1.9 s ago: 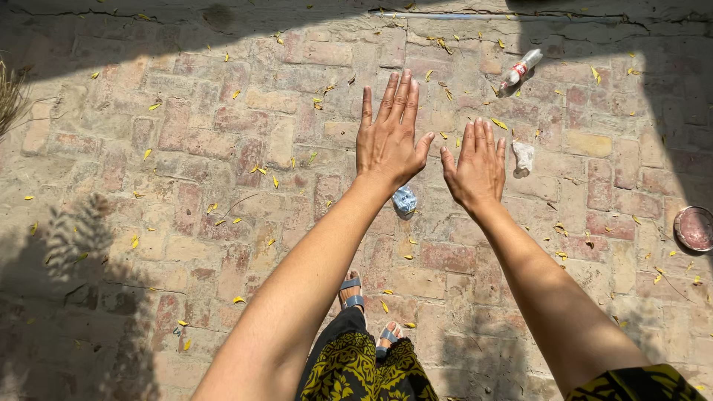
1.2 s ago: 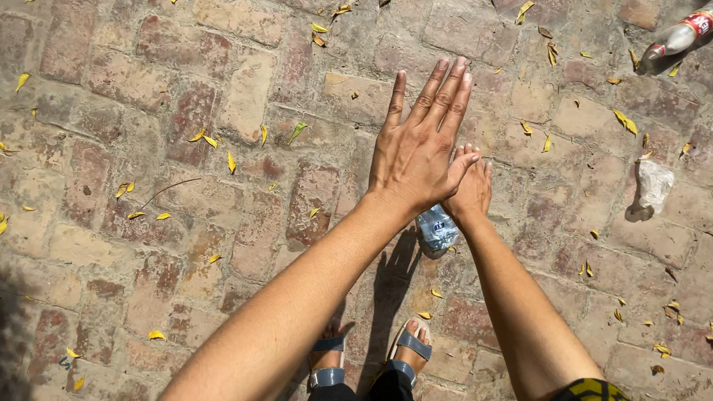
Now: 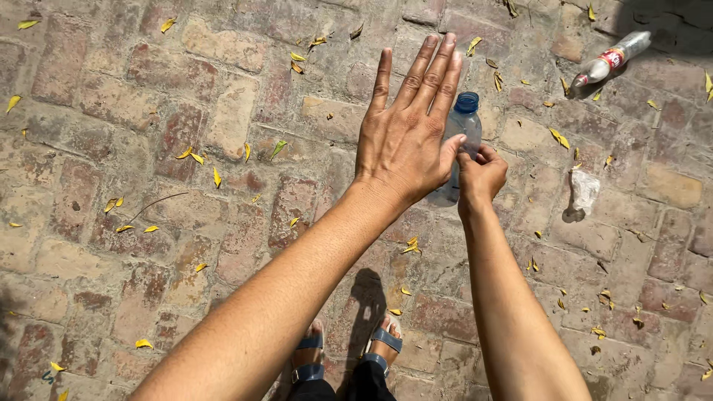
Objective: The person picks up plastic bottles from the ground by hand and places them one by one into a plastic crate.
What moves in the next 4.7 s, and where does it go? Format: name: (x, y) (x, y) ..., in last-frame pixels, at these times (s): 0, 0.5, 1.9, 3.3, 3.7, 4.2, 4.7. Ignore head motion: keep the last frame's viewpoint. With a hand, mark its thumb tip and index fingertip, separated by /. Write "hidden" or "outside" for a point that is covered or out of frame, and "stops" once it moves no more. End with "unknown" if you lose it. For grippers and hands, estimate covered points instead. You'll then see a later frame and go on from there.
clear plastic bottle with blue neck: (460, 145) outside hidden hidden hidden hidden hidden
right hand: (461, 150)/(468, 143) outside unknown

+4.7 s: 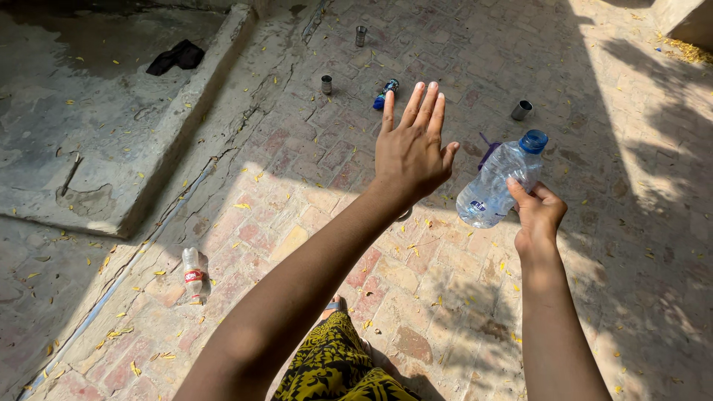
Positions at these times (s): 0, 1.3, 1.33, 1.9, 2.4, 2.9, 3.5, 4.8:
clear plastic bottle with blue neck: (500, 180) (583, 114) (588, 114) (695, 95) outside outside outside outside
left hand: (456, 141)/(437, 92) (553, 42)/(554, 1) (560, 41)/(561, 1) (681, 31)/outside outside outside outside outside
right hand: (511, 181)/(516, 177) (592, 115)/(598, 114) (597, 115)/(603, 114) (704, 95)/(710, 97) outside outside outside outside

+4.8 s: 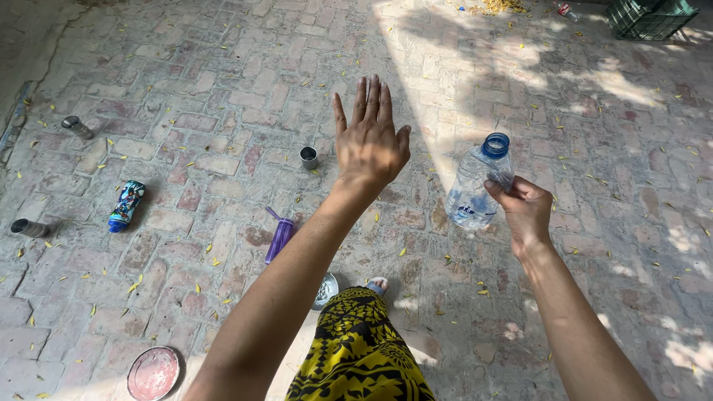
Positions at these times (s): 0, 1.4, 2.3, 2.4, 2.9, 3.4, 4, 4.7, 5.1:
clear plastic bottle with blue neck: (479, 185) (574, 4) outside outside outside outside outside outside outside
left hand: (405, 129)/(381, 83) outside outside outside outside outside outside outside outside
right hand: (489, 188)/(493, 179) outside outside outside outside outside outside outside outside

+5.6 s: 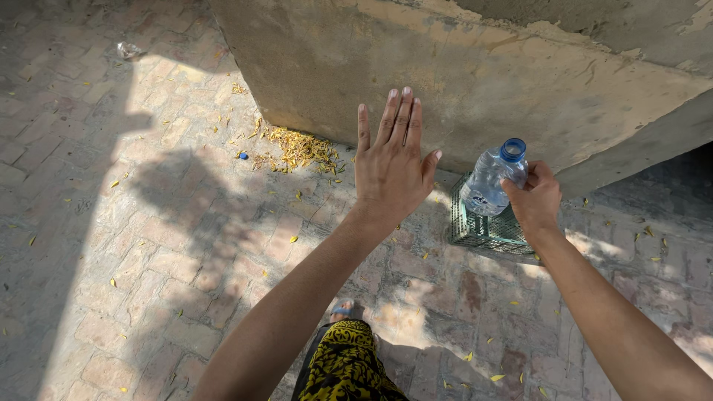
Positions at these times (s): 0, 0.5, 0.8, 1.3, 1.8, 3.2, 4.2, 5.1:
clear plastic bottle with blue neck: (492, 179) (518, 162) (523, 160) (502, 210) (486, 220) (491, 215) (491, 215) hidden
left hand: (437, 151)/(414, 100) (481, 98)/(464, 59) (495, 79)/(483, 45) (468, 108)/(459, 83) (446, 142)/(437, 122) (488, 104)/(468, 80) (380, 218)/(331, 196) outside
right hand: (504, 184)/(517, 171) (531, 153)/(543, 145) (533, 148)/(543, 143) (502, 195)/(508, 191) (489, 208)/(494, 202) (499, 108)/(507, 83) (395, 201)/(388, 155) outside

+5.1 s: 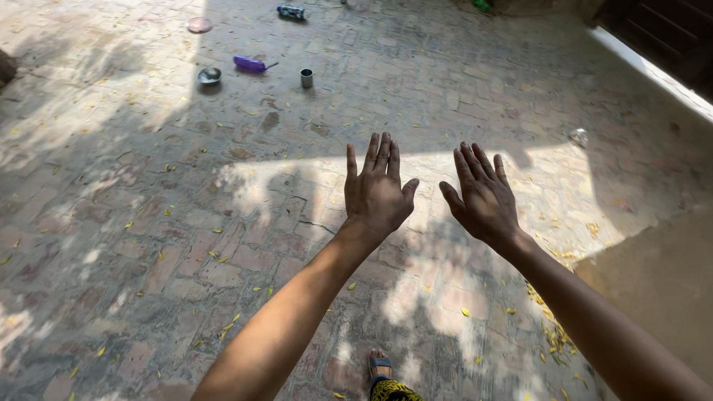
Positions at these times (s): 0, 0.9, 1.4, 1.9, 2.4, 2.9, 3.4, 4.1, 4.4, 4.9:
left hand: (416, 180)/(392, 140) (225, 104)/(191, 79) (145, 67)/(116, 46) (132, 19)/outside outside outside outside outside outside outside
right hand: (441, 184)/(460, 147) (248, 101)/(249, 72) (167, 59)/(172, 31) (155, 11)/outside outside outside outside outside outside outside

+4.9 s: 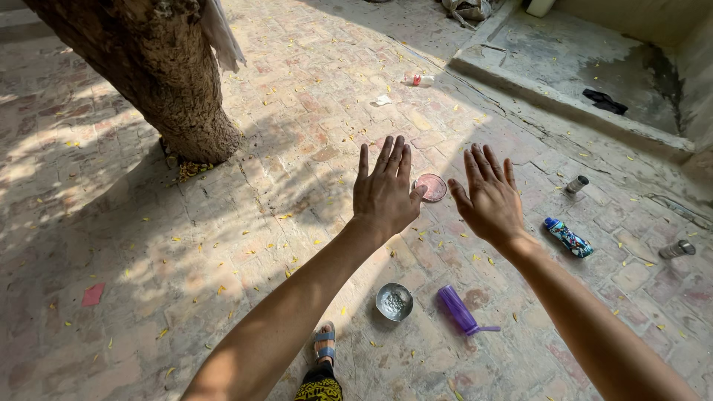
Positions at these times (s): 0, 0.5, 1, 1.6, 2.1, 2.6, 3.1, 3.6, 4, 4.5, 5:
clear plastic bottle with red label: (419, 80) (419, 80) (419, 80) (419, 80) (419, 80) (419, 80) (419, 80) (419, 80) (419, 80) (421, 81) (425, 17)
left hand: (423, 187)/(405, 143) (395, 95)/(387, 62) (427, 31)/(419, 5) outside outside outside outside outside outside (397, 16)/(392, 8) outside
right hand: (450, 181)/(470, 148) (429, 100)/(450, 82) (440, 39)/(454, 21) outside outside outside outside outside (409, 52)/(409, 49) (411, 80)/(408, 82) (420, 10)/(420, 5)

